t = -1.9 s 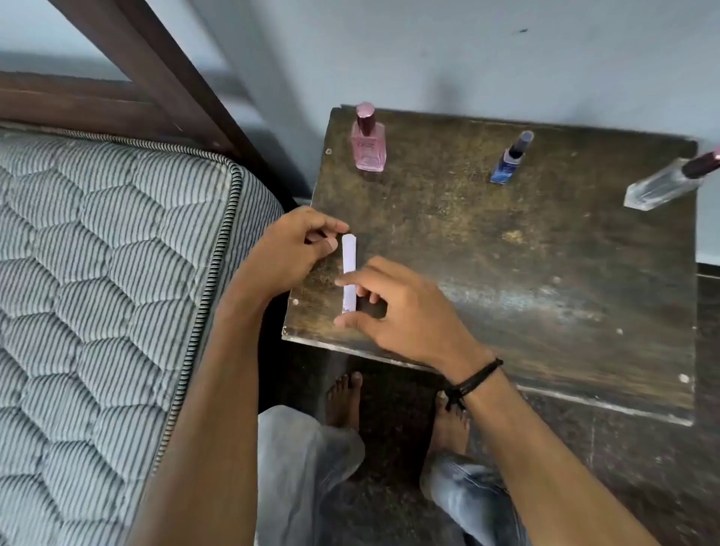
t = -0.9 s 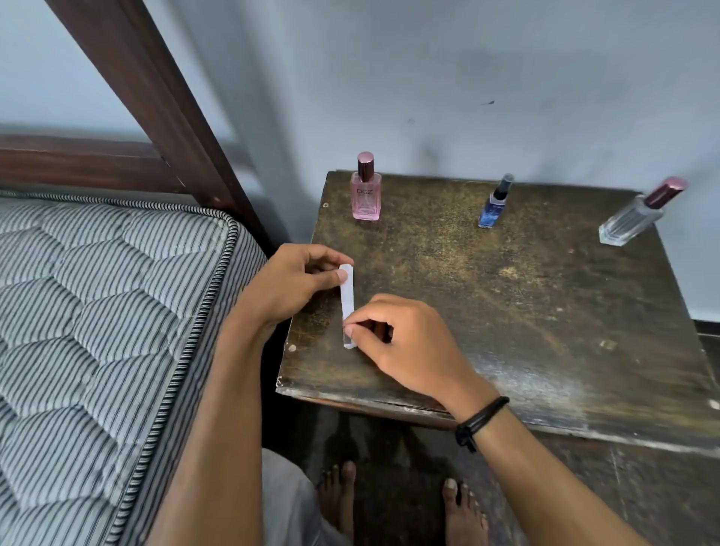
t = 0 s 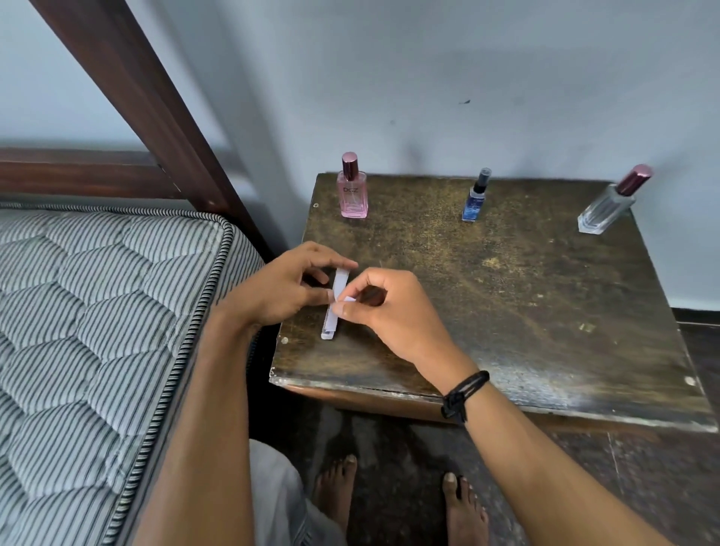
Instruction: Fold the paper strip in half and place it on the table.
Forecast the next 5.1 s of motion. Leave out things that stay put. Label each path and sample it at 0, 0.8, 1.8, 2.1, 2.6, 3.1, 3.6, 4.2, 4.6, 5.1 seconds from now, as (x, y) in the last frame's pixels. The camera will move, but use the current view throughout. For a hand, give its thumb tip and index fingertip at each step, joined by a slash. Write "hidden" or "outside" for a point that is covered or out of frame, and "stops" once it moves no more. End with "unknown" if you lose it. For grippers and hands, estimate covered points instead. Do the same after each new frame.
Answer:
bundle of white paper strips: (334, 304) (328, 307) (319, 310) (319, 308) (319, 307) (320, 308) (318, 305) (312, 314) stops
single white paper strip: hidden (359, 282) (367, 274) (367, 274) (368, 274) (367, 274) (385, 265) (366, 287) (369, 291) (370, 296)
left hand: (336, 295)/(358, 265) (344, 272)/(348, 268) (340, 280)/(345, 267) (340, 280)/(344, 267) (339, 281)/(341, 268) (339, 281)/(342, 268) (331, 274)/(334, 265) (319, 252)/(327, 245) (367, 280)/(371, 263) (373, 288)/(375, 274)
right hand: (334, 308)/(344, 307) (372, 285)/(364, 274) (383, 278)/(384, 273) (383, 280)/(384, 276) (385, 282)/(386, 276) (387, 281)/(387, 276) (405, 268)/(405, 264) (368, 310)/(367, 316) (363, 316)/(364, 320) (363, 319)/(363, 323)

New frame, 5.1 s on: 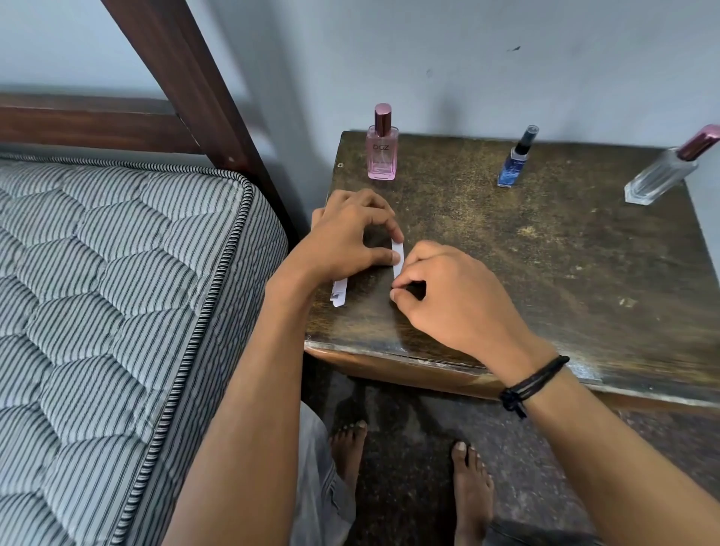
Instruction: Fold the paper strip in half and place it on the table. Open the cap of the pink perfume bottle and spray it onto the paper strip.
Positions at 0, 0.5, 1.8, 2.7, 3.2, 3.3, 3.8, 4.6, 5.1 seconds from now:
pink perfume bottle: (382, 154) (382, 154) (383, 154) (372, 140) (432, 160) (443, 176) (463, 234) (468, 254) (462, 254)
metallic pink perfume cap: (382, 118) (382, 118) (382, 118) (364, 100) (434, 106) (448, 125) (476, 202) (480, 225) (481, 228)
left hand: (402, 254)/(404, 239) (384, 218)/(386, 210) (385, 165)/(378, 137) (365, 138)/(361, 121) (415, 164)/(419, 146) (427, 178)/(436, 158) (446, 239)/(453, 224) (453, 263)/(458, 239) (452, 267)/(458, 247)
right hand: (391, 285)/(391, 290) (410, 264)/(405, 273) (420, 258)/(418, 265) (420, 255)/(419, 263) (467, 206)/(488, 171) (460, 210)/(483, 171) (445, 254)/(468, 240) (515, 232)/(495, 213) (465, 250)/(464, 216)

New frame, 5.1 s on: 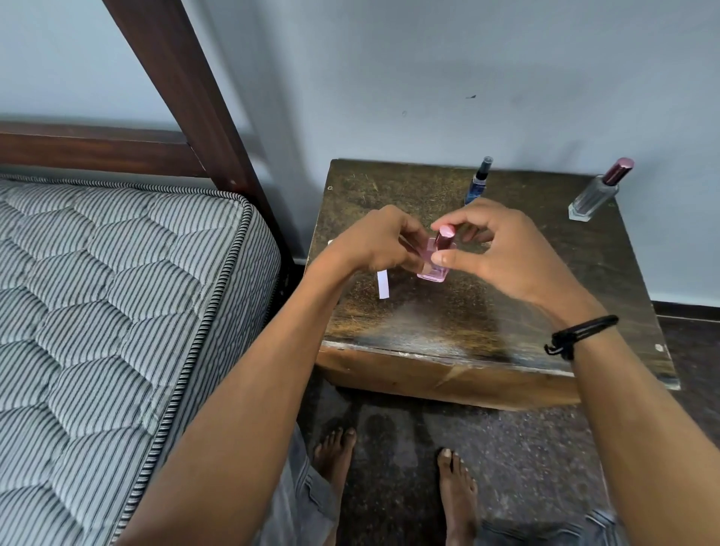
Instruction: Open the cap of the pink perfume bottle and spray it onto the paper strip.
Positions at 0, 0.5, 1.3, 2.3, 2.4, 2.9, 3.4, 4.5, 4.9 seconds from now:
metallic pink perfume cap: (444, 236) (450, 226) (485, 254) hidden hidden hidden hidden hidden hidden
left hand: (425, 272)/(430, 255) (422, 269)/(425, 255) (423, 271)/(426, 255) (368, 245)/(379, 226) (361, 239)/(371, 223) (368, 235)/(367, 232) (373, 239)/(370, 234) (383, 272)/(379, 245) (383, 273)/(380, 247)
right hand: (434, 255)/(432, 228) (440, 239)/(438, 222) (470, 274)/(470, 253) (443, 278)/(437, 233) (442, 275)/(437, 237) (433, 263)/(438, 247) (420, 254)/(435, 247) (411, 218)/(423, 222) (419, 212)/(419, 224)

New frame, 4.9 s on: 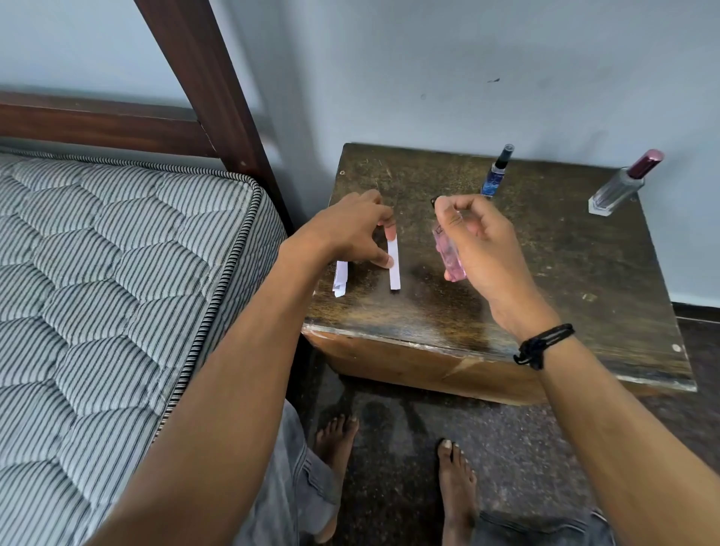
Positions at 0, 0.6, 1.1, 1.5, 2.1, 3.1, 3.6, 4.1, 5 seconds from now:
pink perfume bottle: (450, 250) (434, 253) (430, 260) (458, 251) (419, 269) (411, 270) (410, 269) (412, 264) (412, 278)
left hand: (395, 261)/(392, 235) (393, 278)/(393, 229) stops
right hand: (438, 199)/(436, 212) (409, 243)/(399, 224) (404, 252)/(400, 233) (447, 213)/(420, 212) (399, 270)/(392, 238) (393, 272)/(399, 245) (390, 272)/(398, 246) (392, 268)/(399, 241) (389, 282)/(393, 261)

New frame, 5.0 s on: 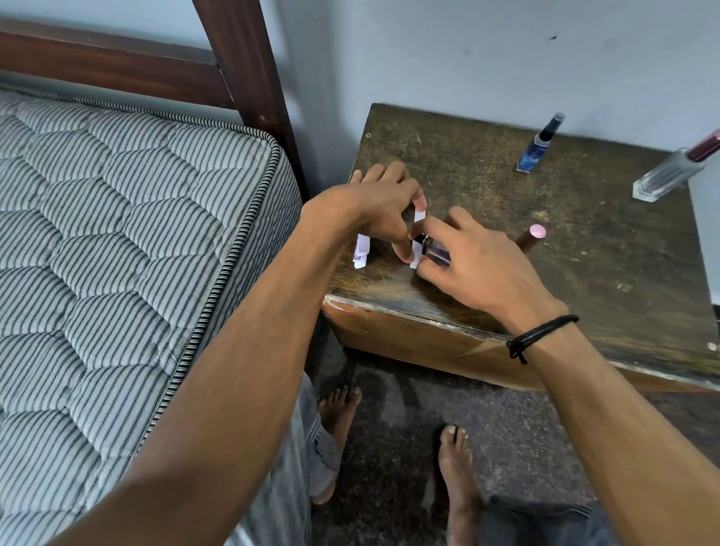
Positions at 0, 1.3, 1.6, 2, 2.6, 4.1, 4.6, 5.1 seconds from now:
single white paper strip: (417, 245) (417, 245) (417, 245) (417, 245) (417, 245) (417, 245) (417, 244) (421, 211)
pink perfume bottle: (438, 253) (443, 243) (442, 243) (439, 244) (449, 230) (528, 191) (521, 195) (518, 199)
left hand: (417, 257)/(426, 205) (412, 261)/(423, 207) (412, 262)/(422, 207) (413, 262)/(422, 207) (412, 263)/(419, 204) (406, 189)/(410, 178) (428, 217)/(424, 209) (419, 177)/(420, 181)
right hand: (414, 256)/(419, 234) (421, 248)/(419, 214) (420, 246)/(422, 213) (416, 248)/(422, 215) (426, 232)/(422, 205) (535, 148)/(508, 163) (522, 156)/(500, 169) (517, 158)/(499, 173)

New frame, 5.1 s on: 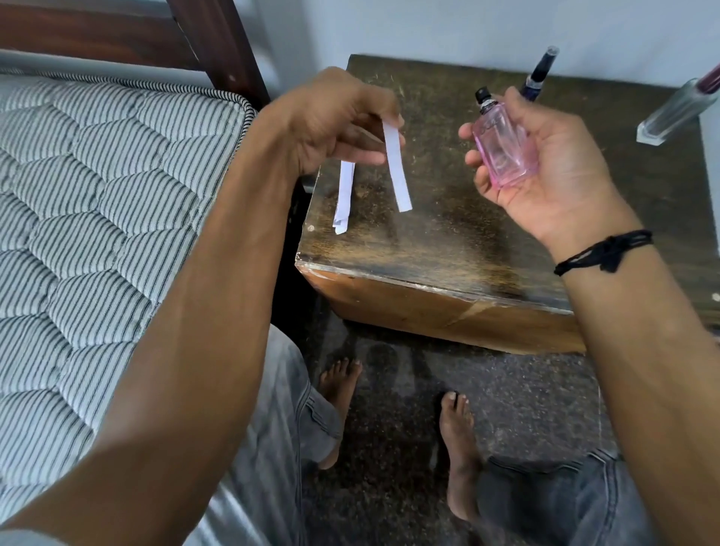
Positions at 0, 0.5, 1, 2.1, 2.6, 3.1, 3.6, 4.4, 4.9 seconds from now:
single white paper strip: (396, 164) (403, 164) (403, 195) (395, 205) stops
pink perfume bottle: (504, 146) (498, 150) (485, 161) (480, 153) (461, 146) (442, 132) (443, 123) (457, 128) (445, 171)
left hand: (395, 128)/(397, 133) (406, 130)/(401, 131) (396, 163)/(394, 160) (454, 146)/(448, 136) (452, 121)/(443, 122) (450, 106)/(435, 102) (451, 106)/(446, 75) (455, 142)/(456, 82) (382, 153)/(387, 125)
right hand: (502, 98)/(483, 118) (493, 103)/(476, 123) (479, 113)/(454, 120) (483, 103)/(462, 131) (487, 95)/(439, 128) (467, 120)/(435, 123) (444, 150)/(439, 118) (431, 153)/(477, 114) (418, 192)/(429, 105)

